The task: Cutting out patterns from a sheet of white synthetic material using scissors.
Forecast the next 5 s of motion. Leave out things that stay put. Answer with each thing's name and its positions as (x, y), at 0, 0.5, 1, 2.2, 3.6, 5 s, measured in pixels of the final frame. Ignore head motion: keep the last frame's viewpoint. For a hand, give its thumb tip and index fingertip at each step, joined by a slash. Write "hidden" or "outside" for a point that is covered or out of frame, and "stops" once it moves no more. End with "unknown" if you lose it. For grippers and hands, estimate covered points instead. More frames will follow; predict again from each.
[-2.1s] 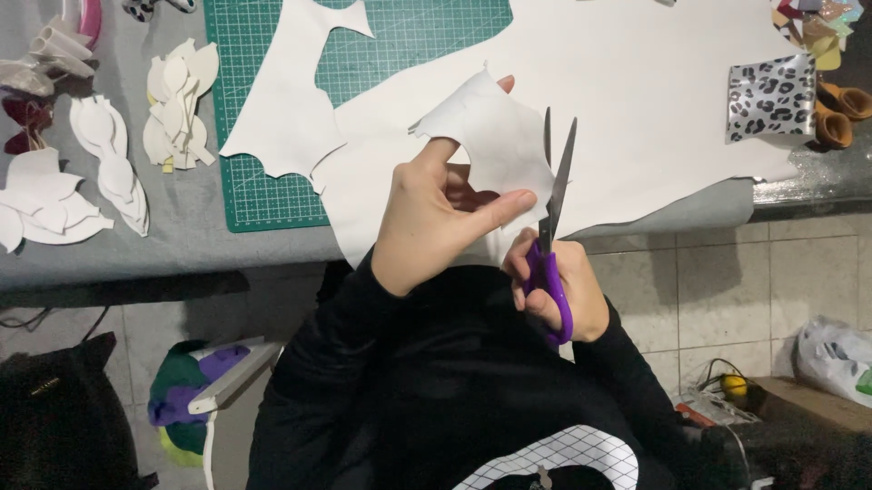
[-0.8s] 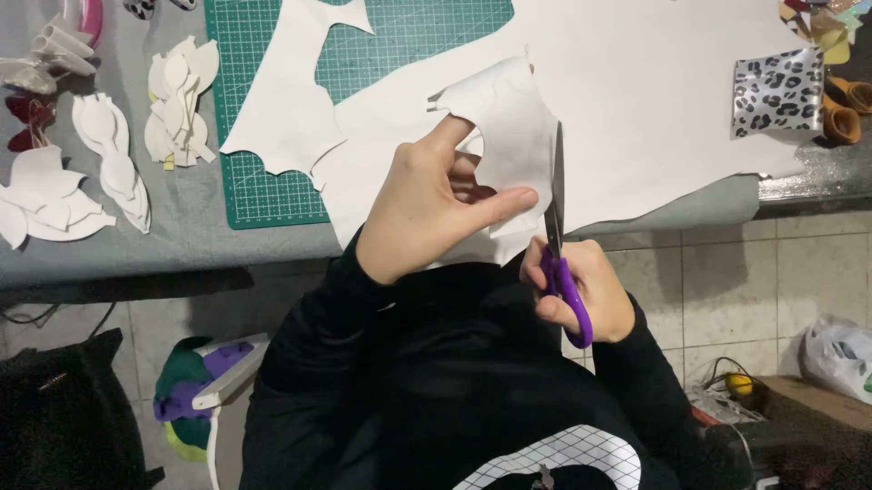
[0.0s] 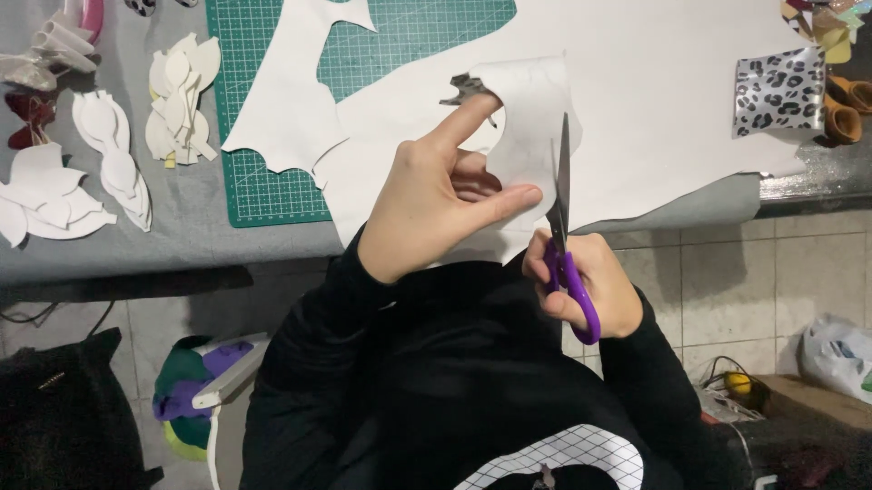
small white synthetic pattern piece: (534, 131) (541, 134) (550, 136) (562, 151) (542, 158) (534, 164)
left hand: (533, 195)/(511, 93) (531, 191)/(511, 91) (531, 193)/(522, 86) (534, 212)/(545, 100) (536, 201)/(516, 107) (547, 195)/(518, 115)
right hand: (551, 305)/(551, 282) (556, 314)/(569, 287) (562, 311)/(569, 277) (568, 313)/(592, 279) (530, 299)/(530, 284) (545, 300)/(517, 263)

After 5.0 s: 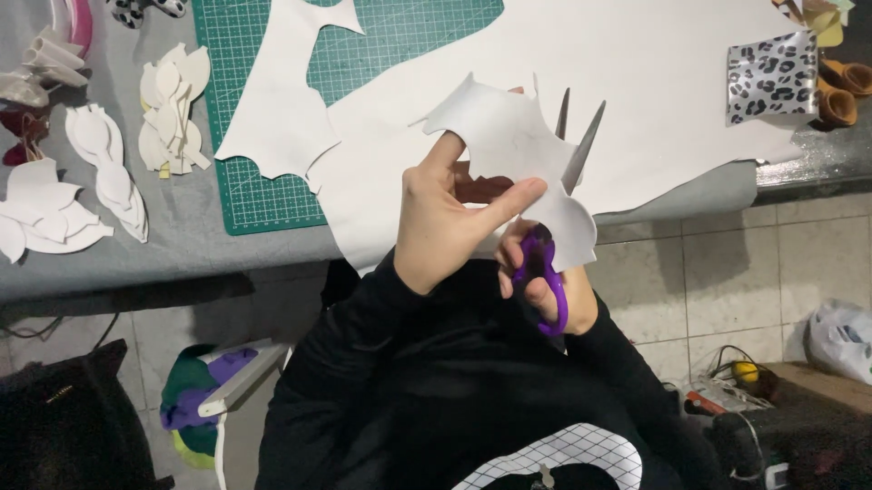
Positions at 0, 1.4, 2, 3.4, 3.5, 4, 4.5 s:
purple-handled scissors: (545, 234) (564, 208) (564, 219) (567, 235) stops
small white synthetic pattern piece: (523, 157) (523, 151) (529, 153) (531, 148) (532, 148) (543, 140) (545, 140)
left hand: (537, 187)/(506, 107) (532, 186)/(506, 102) (532, 189)/(511, 103) (532, 196)/(515, 98) (531, 197)/(513, 98) (533, 194)/(523, 85) (520, 196)/(522, 85)
right hand: (540, 294)/(513, 257) (549, 291)/(520, 249) (551, 290)/(516, 260) (561, 307)/(570, 279) (559, 307)/(574, 281) (565, 302)/(568, 274) (559, 310)/(575, 277)

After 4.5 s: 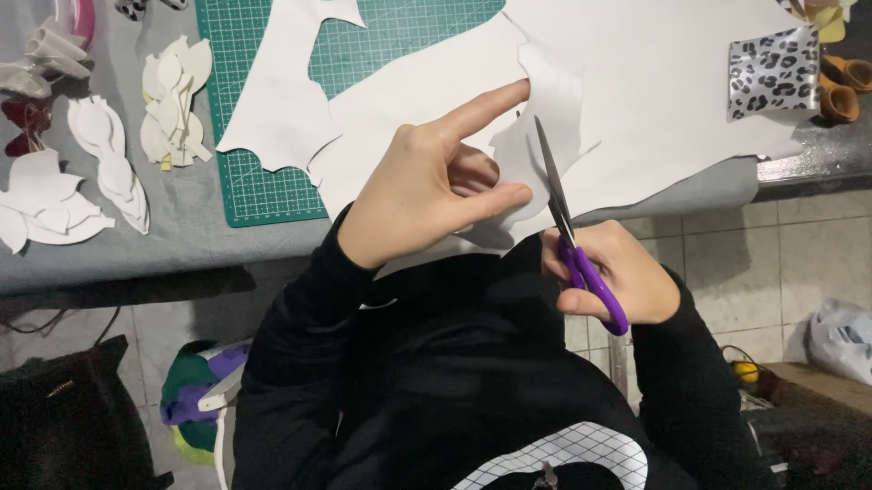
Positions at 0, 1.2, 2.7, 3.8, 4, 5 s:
purple-handled scissors: (567, 234) (562, 227) (559, 223) (562, 230) (562, 230) (537, 209)
small white synthetic pattern piece: (548, 139) (545, 140) (546, 158) (522, 183) (521, 185) (487, 150)
left hand: (522, 195)/(524, 84) (536, 183)/(530, 94) (528, 189)/(528, 117) (515, 200)/(540, 89) (514, 201)/(540, 89) (530, 187)/(517, 191)
right hand: (560, 309)/(577, 276) (553, 304)/(560, 274) (540, 287)/(545, 269) (568, 302)/(584, 275) (563, 305)/(584, 277) (486, 265)/(518, 247)

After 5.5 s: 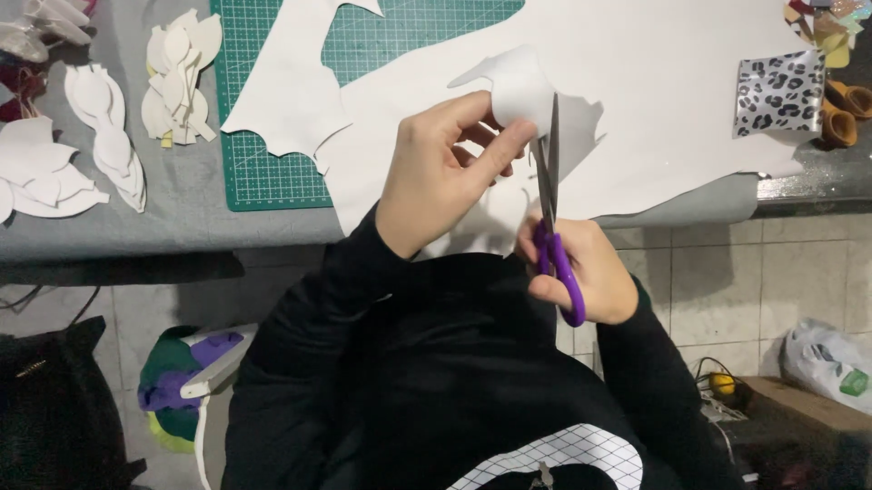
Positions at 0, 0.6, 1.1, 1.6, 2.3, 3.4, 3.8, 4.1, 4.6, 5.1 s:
purple-handled scissors: (550, 218) (568, 205) (572, 206) (572, 203) (563, 206) (563, 207) (567, 207) (570, 210) (575, 207) (579, 210)
small white synthetic pattern piece: (535, 102) (554, 97) (559, 95) (560, 92) (546, 121) (536, 99) (545, 96) (548, 96) (564, 98) (566, 101)
left hand: (528, 131)/(519, 133) (550, 146)/(523, 153) (556, 149)/(527, 158) (559, 140)/(532, 149) (566, 164)/(546, 176) (557, 157)/(536, 91) (560, 163)/(540, 59) (560, 164)/(545, 61) (561, 169)/(549, 65) (555, 166)/(551, 47)
right hand: (534, 286)/(546, 263) (558, 281)/(560, 249) (547, 278)/(571, 253) (546, 276)/(569, 254) (556, 290)/(517, 248) (549, 283)/(531, 258) (561, 283)/(536, 253) (561, 285)/(545, 262) (569, 281)/(545, 250) (561, 285)/(565, 267)

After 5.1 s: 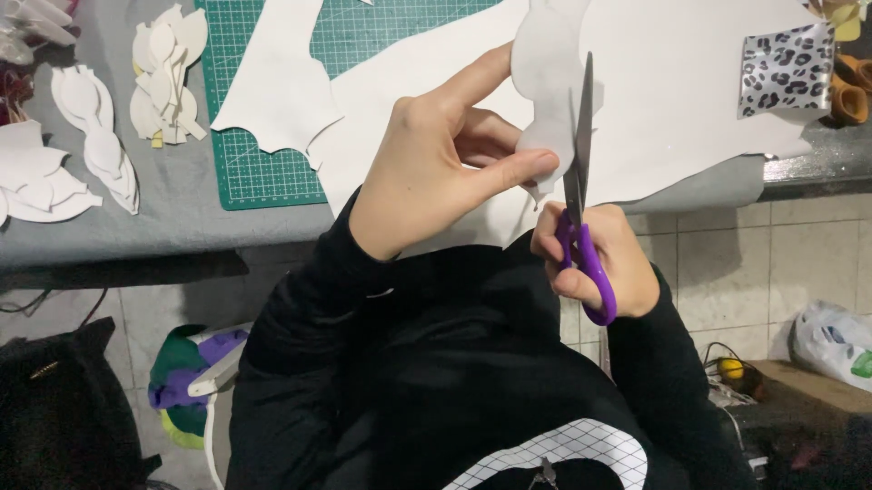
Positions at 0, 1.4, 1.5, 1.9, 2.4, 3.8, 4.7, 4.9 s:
small white synthetic pattern piece: (556, 93) (590, 121) (589, 122) (587, 126) (578, 128) (557, 146) (571, 147) (572, 148)
left hand: (546, 160)/(539, 37) (557, 166)/(584, 41) (559, 166)/(584, 44) (550, 172)/(587, 54) (558, 173)/(588, 52) (551, 159)/(543, 149) (562, 149)/(549, 144) (562, 152)/(539, 147)
right hand: (556, 282)/(564, 262) (584, 291)/(583, 255) (585, 291)/(588, 254) (574, 291)/(593, 257) (568, 291)/(600, 258) (534, 273)/(542, 253) (542, 276)/(523, 243) (549, 274)/(525, 238)

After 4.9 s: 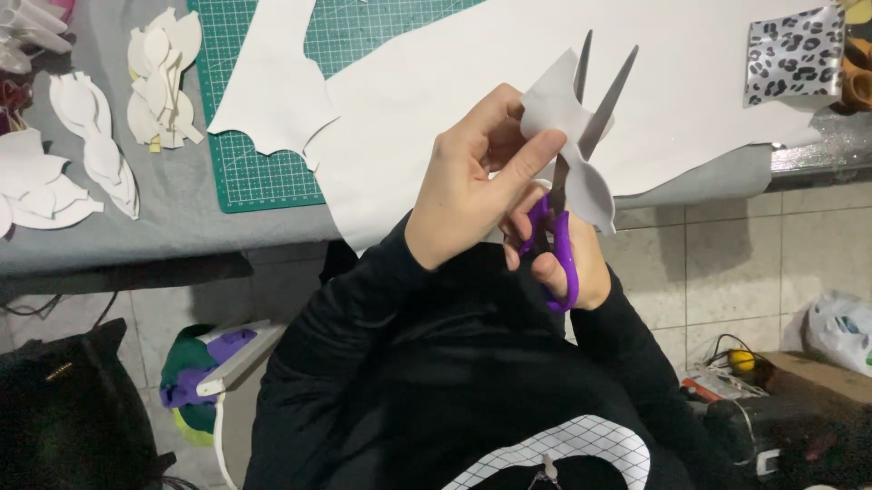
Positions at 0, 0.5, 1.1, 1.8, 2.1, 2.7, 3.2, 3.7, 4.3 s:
purple-handled scissors: (560, 186) (557, 191) (573, 177) (576, 184) (578, 184) (577, 180) (583, 185) (581, 178) (588, 186)
left hand: (558, 143)/(535, 139) (546, 129)/(529, 131) (555, 135)/(539, 132) (562, 131)/(547, 135) (563, 128)/(547, 135) (565, 131)/(565, 136) (562, 135)/(557, 141) (565, 135)/(565, 142) (564, 131)/(563, 134)
right hand: (547, 269)/(524, 231) (542, 264)/(528, 241) (552, 265)/(535, 233) (559, 261)/(539, 229) (560, 261)/(547, 242) (563, 262)/(539, 228) (560, 264)/(565, 246) (564, 260)/(554, 234) (565, 267)/(583, 243)

